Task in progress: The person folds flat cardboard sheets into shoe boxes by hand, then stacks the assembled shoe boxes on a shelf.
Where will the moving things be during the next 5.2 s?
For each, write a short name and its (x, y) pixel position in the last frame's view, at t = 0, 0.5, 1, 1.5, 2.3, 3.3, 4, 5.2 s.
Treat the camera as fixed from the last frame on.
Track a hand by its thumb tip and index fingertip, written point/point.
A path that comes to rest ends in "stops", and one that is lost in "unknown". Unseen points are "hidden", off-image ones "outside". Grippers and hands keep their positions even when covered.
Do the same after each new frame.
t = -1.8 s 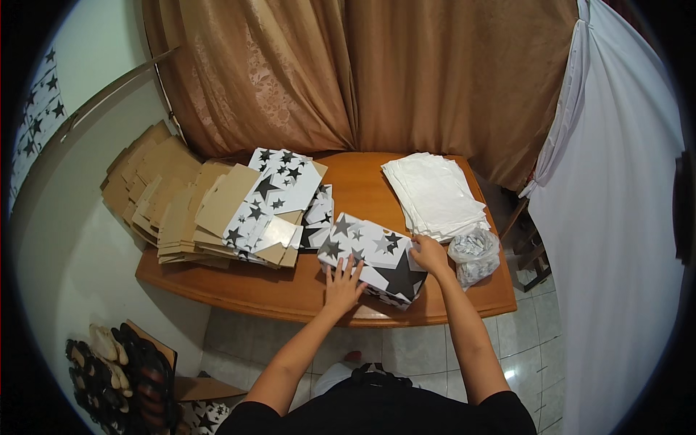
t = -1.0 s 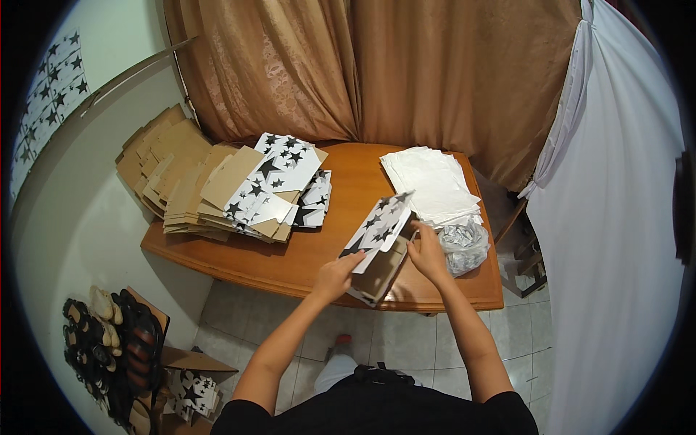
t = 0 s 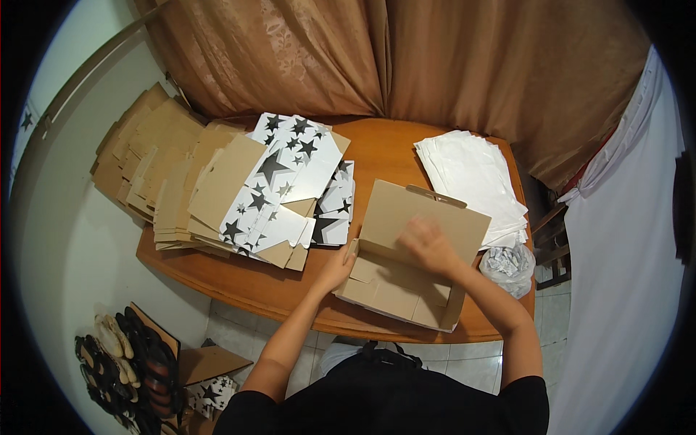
star-patterned shoe box: (409, 264) (414, 274) (414, 276) (408, 268) (407, 266) (402, 256) (403, 252) (399, 250)
left hand: (355, 255)/(350, 239) (353, 266)/(355, 259) (351, 261)/(353, 255) (328, 288)/(331, 282) (332, 292)/(334, 288) (330, 309)/(341, 301) (343, 310)/(353, 297) (452, 309)/(449, 307)
right hand: (414, 252)/(404, 235) (365, 307)/(359, 285) (394, 311)/(382, 292) (361, 274)/(354, 261) (358, 325)/(353, 307) (448, 322)/(449, 311) (458, 323)/(451, 314) (457, 267)/(457, 267)

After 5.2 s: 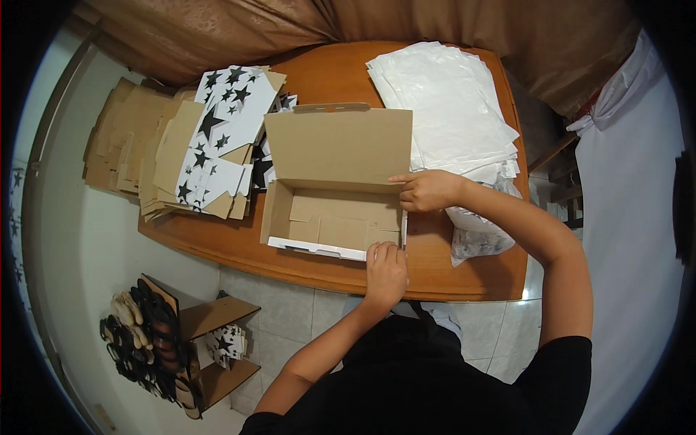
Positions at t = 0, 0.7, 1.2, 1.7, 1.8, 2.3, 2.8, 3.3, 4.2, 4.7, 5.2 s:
star-patterned shoe box: (338, 187) (329, 189) (336, 182) (334, 187) (340, 187) (327, 182) (330, 175) stops
white tissue paper sheet: (444, 109) (444, 109) (444, 109) (444, 109) (444, 109) (444, 109) (444, 109) (447, 97) (472, 62) (380, 135) (335, 201)
left hand: (405, 258)/(401, 255) (254, 225)/(257, 222) (295, 236)/(292, 230) (292, 237)/(287, 245) (293, 236)/(288, 245) (328, 215)/(312, 184) (446, 198)/(452, 178) (447, 180)/(455, 154) (410, 58)/(408, 49) (276, 180)/(280, 171) (263, 242)/(270, 235)
right hand: (411, 206)/(412, 205) (297, 183)/(291, 181) (290, 192)/(296, 191) (298, 191)/(306, 192) (298, 191)/(307, 192) (369, 193)/(360, 173) (431, 170)/(429, 151) (443, 145)/(445, 145) (551, 67)/(547, 54) (472, 173)/(455, 160) (421, 249)/(401, 236)

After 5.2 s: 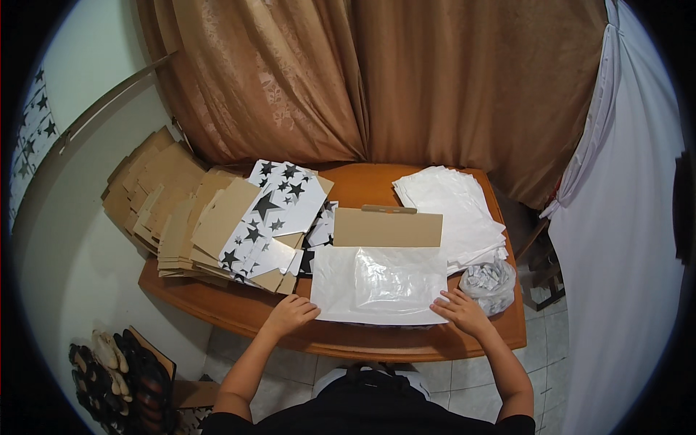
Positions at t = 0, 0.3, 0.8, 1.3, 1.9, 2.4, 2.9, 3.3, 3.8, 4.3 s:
white tissue paper sheet: (378, 285) (380, 294) (382, 287) (379, 303) (381, 309) (381, 305) (377, 299) stops
left hand: (309, 316)/(318, 311) (318, 323)/(317, 310) (370, 312)/(373, 282) (360, 325)/(362, 288) (341, 309)/(347, 290) (345, 304)/(346, 290) (450, 298)/(449, 287) (481, 300)/(478, 296) (482, 290)/(479, 285) (431, 291)/(427, 292)
right hand: (447, 316)/(433, 307) (452, 325)/(435, 308) (378, 308)/(377, 284) (378, 323)/(374, 294) (413, 327)/(412, 304) (415, 315)/(420, 303) (456, 288)/(457, 286) (488, 280)/(492, 280) (501, 272)/(503, 270) (436, 293)/(436, 294)

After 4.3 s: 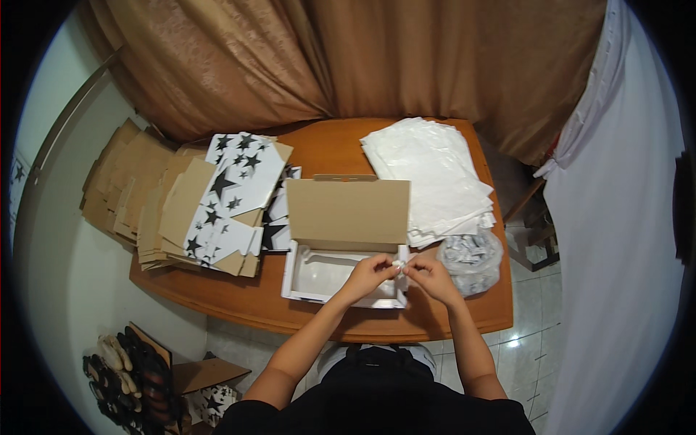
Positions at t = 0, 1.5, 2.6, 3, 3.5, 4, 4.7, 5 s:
star-patterned shoe box: (347, 244) (343, 246) (349, 267) (346, 268) stops
small silica gel packet: (399, 265) (321, 271) hidden hidden hidden hidden hidden hidden
left hand: (397, 268)/(395, 268) (301, 288)/(287, 299) (311, 279)/(329, 267) (316, 281)/(334, 270) (319, 284)/(336, 274) (318, 297)/(327, 285) (320, 301)/(323, 294) (336, 310)/(337, 303)
right hand: (404, 272)/(405, 271) (323, 189)/(307, 167) (360, 321)/(354, 312) (356, 324)/(350, 311) (361, 299)/(351, 284) (363, 305)/(355, 289) (366, 308)/(368, 301) (358, 314)/(358, 307)

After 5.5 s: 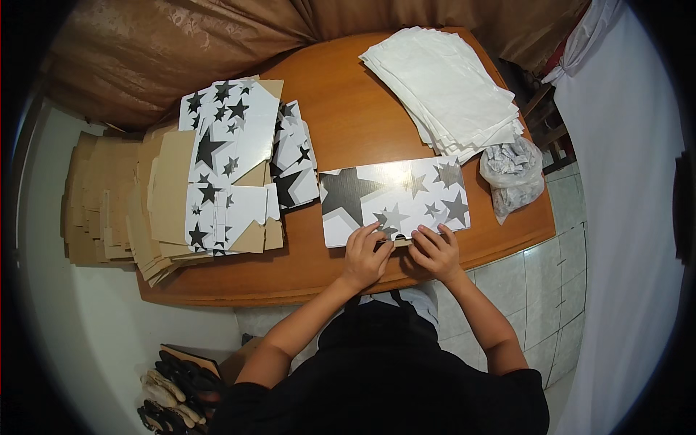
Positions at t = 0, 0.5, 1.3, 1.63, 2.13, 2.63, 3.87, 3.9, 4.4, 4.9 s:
star-patterned shoe box: (394, 202) (393, 203) (395, 202) (394, 201) (392, 200) (401, 192) (412, 194) (409, 191) (386, 238) (260, 430)
left hand: (390, 250)/(390, 243) (386, 251)/(393, 246) (391, 245)/(389, 236) (404, 242)/(397, 220) (406, 237)/(397, 223) (376, 217)/(378, 206) (379, 235)/(408, 213) (381, 237)/(406, 213) (383, 286)/(372, 267) (308, 425)/outside
right hand: (414, 253)/(413, 250) (414, 252)/(412, 245) (412, 246)/(414, 243) (426, 188)/(426, 172) (425, 160)/(426, 159) (448, 186)/(453, 184) (425, 245)/(433, 204) (427, 246)/(430, 204) (434, 262)/(416, 245) (319, 393)/(275, 431)

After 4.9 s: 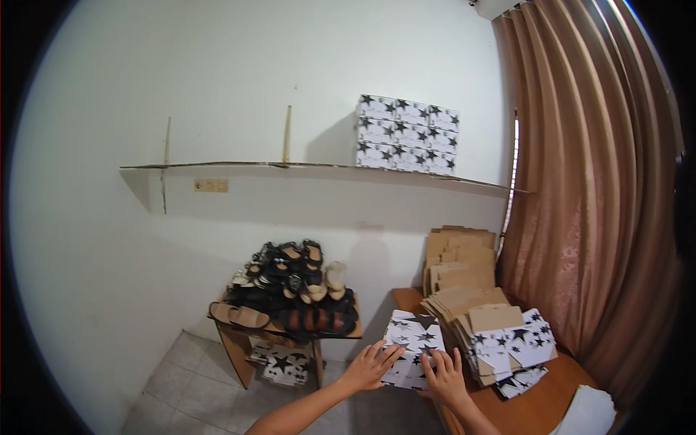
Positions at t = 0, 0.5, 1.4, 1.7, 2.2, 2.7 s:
star-patterned shoe box: (413, 349) (319, 222) (334, 150) stops
left hand: (385, 381)/(402, 349) (298, 263)/(307, 235) (322, 172)/(324, 137) (327, 174)/(327, 137) (336, 182)/(331, 162) (337, 177)/(337, 163)
right hand: (421, 391)/(423, 357) (339, 267)/(329, 239) (348, 170)/(340, 137) (348, 170)/(341, 138) (337, 180)/(347, 161) (344, 173)/(348, 161)

